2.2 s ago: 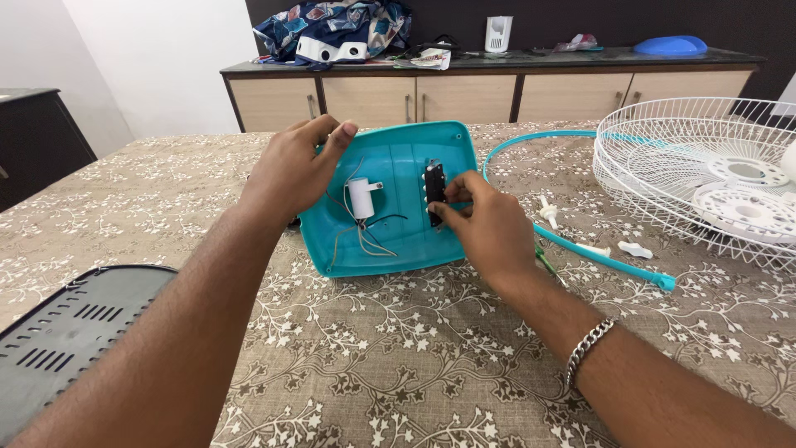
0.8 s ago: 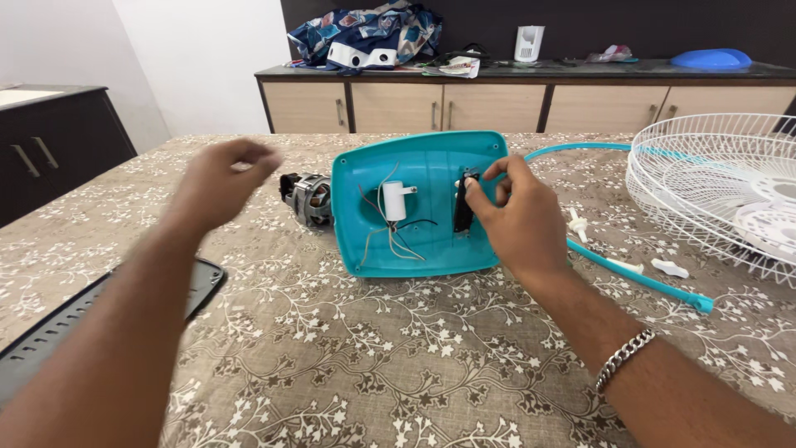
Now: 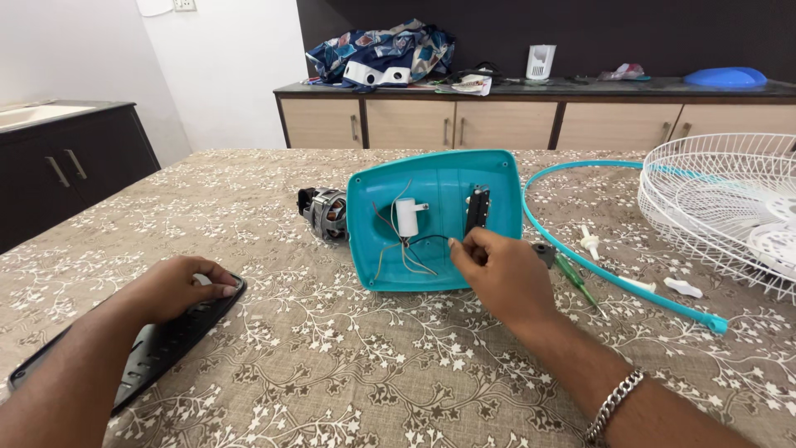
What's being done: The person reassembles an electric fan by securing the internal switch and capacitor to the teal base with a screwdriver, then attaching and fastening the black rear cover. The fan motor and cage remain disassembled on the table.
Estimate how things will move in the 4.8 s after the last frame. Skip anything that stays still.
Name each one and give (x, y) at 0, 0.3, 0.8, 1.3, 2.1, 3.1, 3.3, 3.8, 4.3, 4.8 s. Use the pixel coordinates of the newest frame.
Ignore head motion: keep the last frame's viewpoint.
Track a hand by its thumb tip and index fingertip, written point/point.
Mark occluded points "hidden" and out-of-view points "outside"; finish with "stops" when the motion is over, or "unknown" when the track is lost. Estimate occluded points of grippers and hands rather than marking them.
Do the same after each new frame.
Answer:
left hand: (231, 290)/(232, 287) (223, 283)/(220, 284) (356, 212)/(353, 209) (470, 223)/(470, 215) (494, 230)/(457, 204) (483, 232)/(453, 202) (482, 230)/(450, 198) (482, 226)/(459, 196) (468, 221)/(451, 196) (467, 220)/(450, 195)
right hand: (450, 246)/(467, 263) (453, 248)/(468, 263) (421, 242)/(421, 233) (484, 229)/(479, 218) (510, 242)/(521, 235) (502, 249)/(504, 244) stops

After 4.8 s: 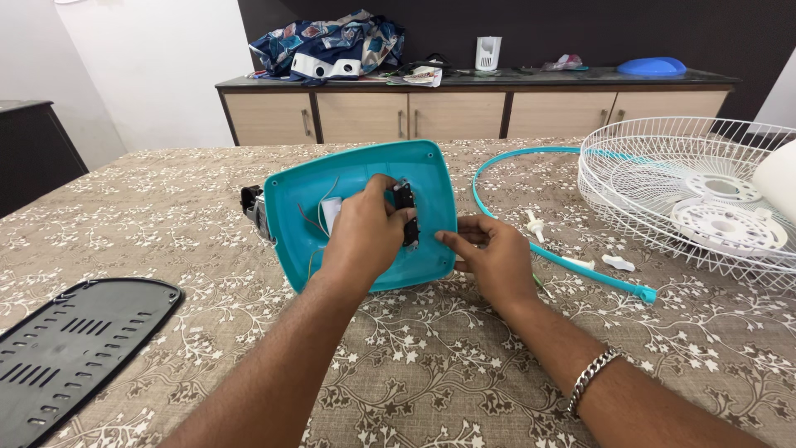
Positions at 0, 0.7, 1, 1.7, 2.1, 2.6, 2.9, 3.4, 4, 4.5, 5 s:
left hand: (409, 212)/(392, 187) (394, 203)/(403, 133) (392, 221)/(411, 138) (401, 212)/(413, 181) (403, 215)/(411, 181) (404, 215)/(414, 181) (402, 215)/(416, 181) (405, 211)/(411, 181) (411, 204)/(407, 181) (415, 206)/(406, 181) (413, 196)/(407, 179)
right hand: (443, 235)/(451, 228) (442, 236)/(450, 232) (460, 215)/(463, 221) (426, 217)/(429, 205) (425, 206)/(422, 199) (424, 205)/(423, 196) (421, 212)/(418, 203) (423, 206)/(420, 198) (421, 191)/(415, 189) (419, 186)/(419, 189) (418, 185)/(421, 188)

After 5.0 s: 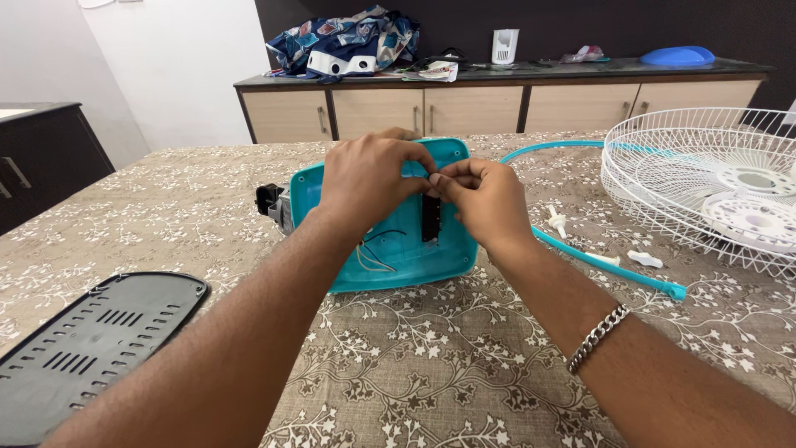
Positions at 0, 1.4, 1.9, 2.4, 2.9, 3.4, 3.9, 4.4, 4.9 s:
green screwdriver: hidden (543, 231) (524, 108) (476, 192) (471, 188) (464, 193) (458, 192) (455, 201) hidden
right hand: (436, 180)/(439, 183) (526, 222)/(538, 226) (536, 106)/(526, 96) (464, 200)/(468, 183) (455, 199)/(462, 174) (447, 202)/(455, 180) (449, 205)/(446, 178) (446, 207)/(442, 187) (444, 209)/(420, 187)

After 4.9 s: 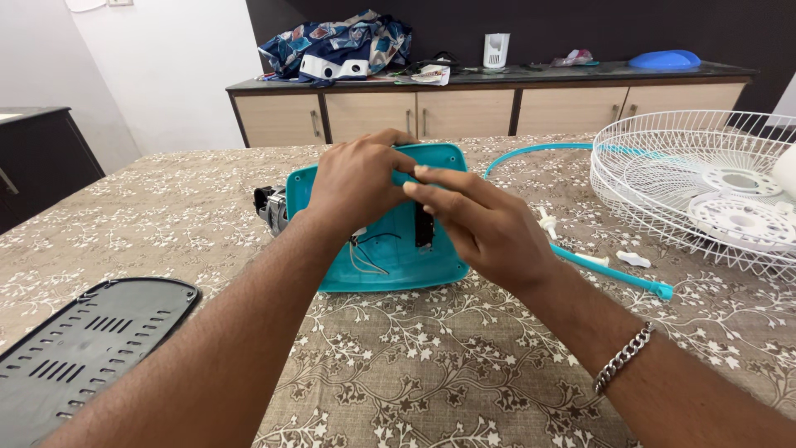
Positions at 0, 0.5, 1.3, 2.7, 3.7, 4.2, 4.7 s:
left hand: (413, 190)/(417, 176) (419, 196)/(419, 176) (421, 202)/(421, 179) (423, 212)/(414, 177) (408, 221)/(422, 169) (409, 220)/(418, 173) (425, 200)/(422, 174)
right hand: (436, 211)/(411, 189) (429, 213)/(411, 192) (423, 232)/(402, 210) (443, 216)/(426, 182) (438, 213)/(414, 173) (441, 205)/(424, 176) (441, 223)/(422, 193)

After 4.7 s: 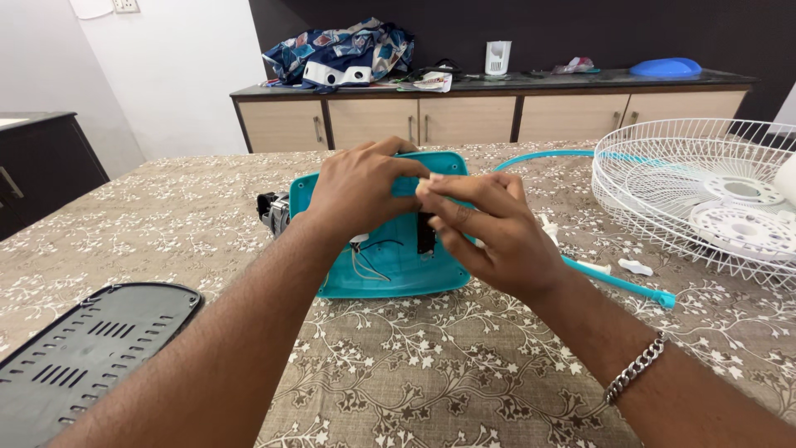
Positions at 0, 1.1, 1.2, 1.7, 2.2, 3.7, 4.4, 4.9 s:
left hand: (427, 206)/(424, 180) (427, 202)/(421, 182) (428, 199)/(422, 183) (413, 193)/(420, 178) (424, 198)/(419, 184) (424, 200)/(421, 187) (415, 203)/(425, 182) (414, 211)/(423, 182)
right hand: (443, 230)/(424, 200) (448, 215)/(430, 185) (443, 214)/(425, 192) (438, 225)/(409, 205) (452, 217)/(439, 188) (448, 209)/(447, 200) (445, 223)/(422, 220) (426, 219)/(423, 206)

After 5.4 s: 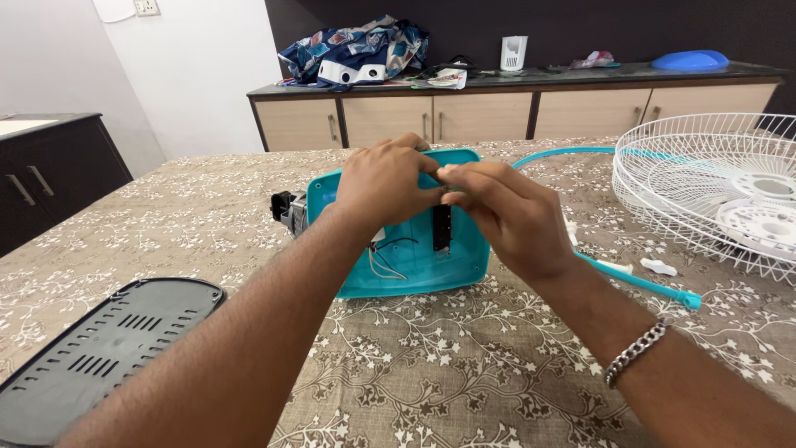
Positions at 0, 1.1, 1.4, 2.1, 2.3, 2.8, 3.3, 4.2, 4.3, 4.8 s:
green screwdriver: hidden (468, 185) (479, 189) (487, 173) (488, 174) (485, 191) (487, 195) (481, 192) (481, 193) (478, 182)
left hand: (445, 202)/(438, 181) (441, 197)/(438, 184) (450, 162)/(448, 124) (441, 125)/(438, 87) (439, 135)/(436, 96) (440, 159)/(439, 122) (440, 123)/(443, 80) (445, 201)/(442, 185) stops
right hand: (452, 199)/(446, 171) (455, 196)/(480, 179) (463, 199)/(484, 183) (469, 181)/(495, 167) (469, 185)/(495, 171) (468, 207)/(491, 190) (470, 212)/(489, 194) (472, 202)/(476, 193) (469, 201)/(473, 187) (455, 186)/(472, 155)

